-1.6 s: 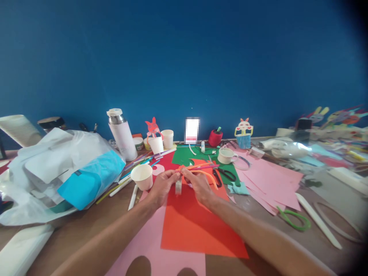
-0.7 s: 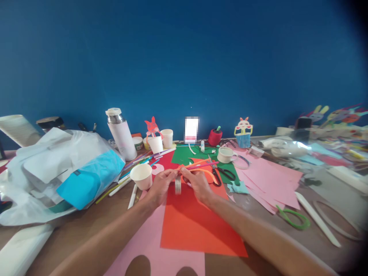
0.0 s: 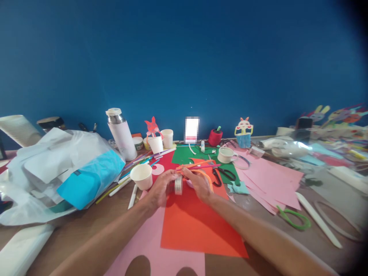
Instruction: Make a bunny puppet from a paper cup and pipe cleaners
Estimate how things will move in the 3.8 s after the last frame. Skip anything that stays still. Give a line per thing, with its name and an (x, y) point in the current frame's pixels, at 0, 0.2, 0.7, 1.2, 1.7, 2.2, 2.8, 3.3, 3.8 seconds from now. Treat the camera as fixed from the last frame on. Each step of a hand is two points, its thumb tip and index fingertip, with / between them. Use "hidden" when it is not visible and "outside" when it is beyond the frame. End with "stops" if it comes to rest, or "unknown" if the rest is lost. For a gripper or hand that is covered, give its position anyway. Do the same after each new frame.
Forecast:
bundle of orange and pink pipe cleaners: (193, 167) (193, 168) (192, 168) (192, 168) (184, 159) (184, 157) (186, 158) (180, 158) (184, 162)
small roll of clear tape: (178, 186) (178, 186) (176, 187) (178, 187) (173, 177) (178, 176) (178, 177) (185, 176) (183, 179)
left hand: (179, 177)/(179, 176) (178, 178)/(178, 176) (176, 168)/(182, 174) (177, 171)/(179, 173) (172, 167)/(174, 169) (174, 171)/(174, 168) stops
right hand: (184, 167)/(179, 174) (184, 169)/(178, 173) (183, 171)/(177, 170) (182, 172)/(179, 169) (175, 182)/(178, 179) (180, 178)/(181, 180) (181, 180)/(183, 182) (189, 175)/(187, 181) (180, 181)/(183, 183)

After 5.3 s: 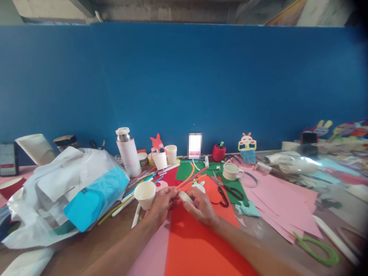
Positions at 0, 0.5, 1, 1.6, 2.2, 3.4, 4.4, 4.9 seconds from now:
bundle of orange and pink pipe cleaners: (188, 181) (194, 186) (183, 189) (189, 190) (188, 189) (189, 192) (184, 190) (188, 192)
small roll of clear tape: (186, 199) (181, 204) (178, 206) (184, 202) (186, 196) (182, 205) stops
left hand: (180, 191)/(180, 192) (180, 190)/(180, 186) (182, 191)/(181, 183) (188, 196)/(186, 190) (186, 197)/(184, 200) (191, 195)/(189, 195) (182, 191)/(183, 194) (185, 191)/(188, 194)
right hand: (185, 202)/(188, 204) (186, 194)/(189, 202) (184, 195)/(180, 192) (189, 189)/(188, 194) (190, 187)/(188, 190) (189, 188)/(187, 189) (190, 193)/(181, 187) (189, 192)/(188, 190)

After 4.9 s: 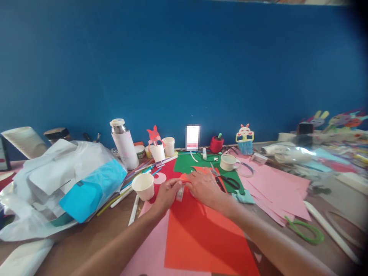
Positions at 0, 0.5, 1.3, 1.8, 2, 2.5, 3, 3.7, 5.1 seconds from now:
bundle of orange and pink pipe cleaners: (186, 182) (187, 180) (189, 183) (190, 181) (189, 183) (185, 186) (177, 164) (166, 166) (165, 169)
small roll of clear tape: (180, 193) (183, 193) (183, 198) (187, 197) (185, 196) (188, 202) (182, 184) (181, 178) (180, 174)
left hand: (182, 182)/(185, 185) (187, 184)/(186, 183) (186, 184)/(185, 190) (186, 184)/(187, 189) (186, 185)/(186, 191) (186, 190)/(184, 196) (177, 180)/(176, 184) (175, 181)/(172, 183) (175, 180)/(172, 181)
right hand: (187, 182)/(186, 181) (188, 180)/(190, 184) (189, 183)/(191, 191) (192, 181)/(192, 187) (192, 180)/(190, 186) (189, 185)/(188, 190) (207, 161)/(203, 158) (222, 186)/(222, 178) (226, 186)/(218, 179)

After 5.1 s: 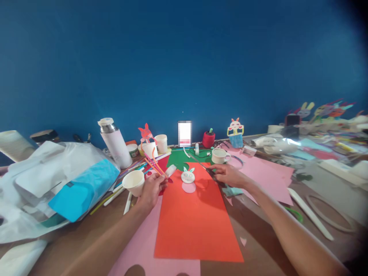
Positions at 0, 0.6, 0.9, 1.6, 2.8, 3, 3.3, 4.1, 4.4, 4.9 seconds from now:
small roll of clear tape: (171, 170) (173, 167) (175, 169) (174, 173) (174, 168) (175, 168) (177, 171) (179, 174) stops
black-handled scissors: (211, 171) (194, 188) (192, 188) (192, 188) (190, 188) (191, 187) (189, 189) (187, 191) (191, 178) (213, 167)
left hand: (166, 177)/(164, 177) (166, 175)/(166, 174) (167, 174)/(167, 174) (167, 175)/(168, 172) (166, 174)/(164, 174) (166, 175)/(165, 175) (168, 176)/(167, 178) (171, 180)/(172, 178) (171, 179)/(173, 177) (171, 182)/(175, 173)
right hand: (214, 178)/(208, 172) (200, 193)/(200, 196) (198, 193)/(195, 196) (198, 192)/(192, 196) (197, 191)/(190, 195) (198, 191)/(190, 194) (195, 196)/(190, 196) (192, 196)/(188, 197) (192, 187)/(190, 182) (217, 173)/(215, 168)

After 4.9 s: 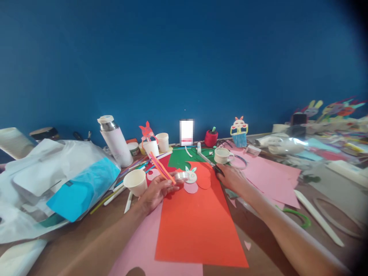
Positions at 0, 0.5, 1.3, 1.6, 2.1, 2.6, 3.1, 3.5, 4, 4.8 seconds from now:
bundle of orange and pink pipe cleaners: (163, 168) (163, 170) (168, 171) (163, 169) (167, 165) (171, 170) (179, 170) (188, 178) (190, 182) (192, 184)
small roll of clear tape: (182, 176) (179, 178) (188, 185) (189, 179) (204, 168) stops
left hand: (172, 182)/(177, 173) (173, 183)/(176, 174) (177, 185)/(182, 179) (173, 181)/(177, 178) (176, 183)/(176, 182) (177, 185)/(176, 187) (182, 188)/(181, 192) (194, 197)/(192, 201) (195, 201)/(192, 207) (194, 202)/(192, 207)
right hand: (220, 173)/(217, 168) (220, 172)/(218, 170) (190, 190)/(187, 184) (194, 184)/(193, 182) (206, 172)/(205, 167) (207, 172)/(207, 166) (202, 172)/(202, 172) (192, 187)/(194, 189) (193, 186)/(195, 190) (194, 183)/(195, 186)

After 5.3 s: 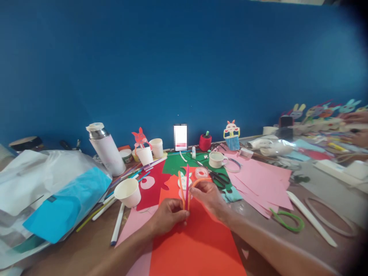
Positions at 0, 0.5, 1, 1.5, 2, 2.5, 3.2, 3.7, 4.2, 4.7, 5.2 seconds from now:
bundle of orange and pink pipe cleaners: (187, 193) (187, 189) (184, 194) (183, 194) (184, 195) (183, 195) (182, 197) (184, 192) (182, 192) (178, 189) (178, 189)
left hand: (191, 212)/(187, 217) (189, 208)/(189, 210) (173, 190)/(176, 178) (174, 191)/(173, 194) (174, 192)/(177, 188) (172, 190)/(177, 191) (172, 190)/(176, 189) (173, 189)/(169, 176) (181, 197)/(183, 199) (176, 190)/(176, 200) (180, 192)/(177, 201)
right hand: (190, 188)/(190, 192) (185, 196)/(188, 200) (183, 201)/(183, 205) (181, 203)/(185, 207) (182, 204)/(185, 207) (181, 205)/(185, 210) (180, 206)/(186, 211) (181, 202)/(188, 206) (179, 200)/(182, 204) (180, 202)/(180, 207) (180, 202)/(179, 206)

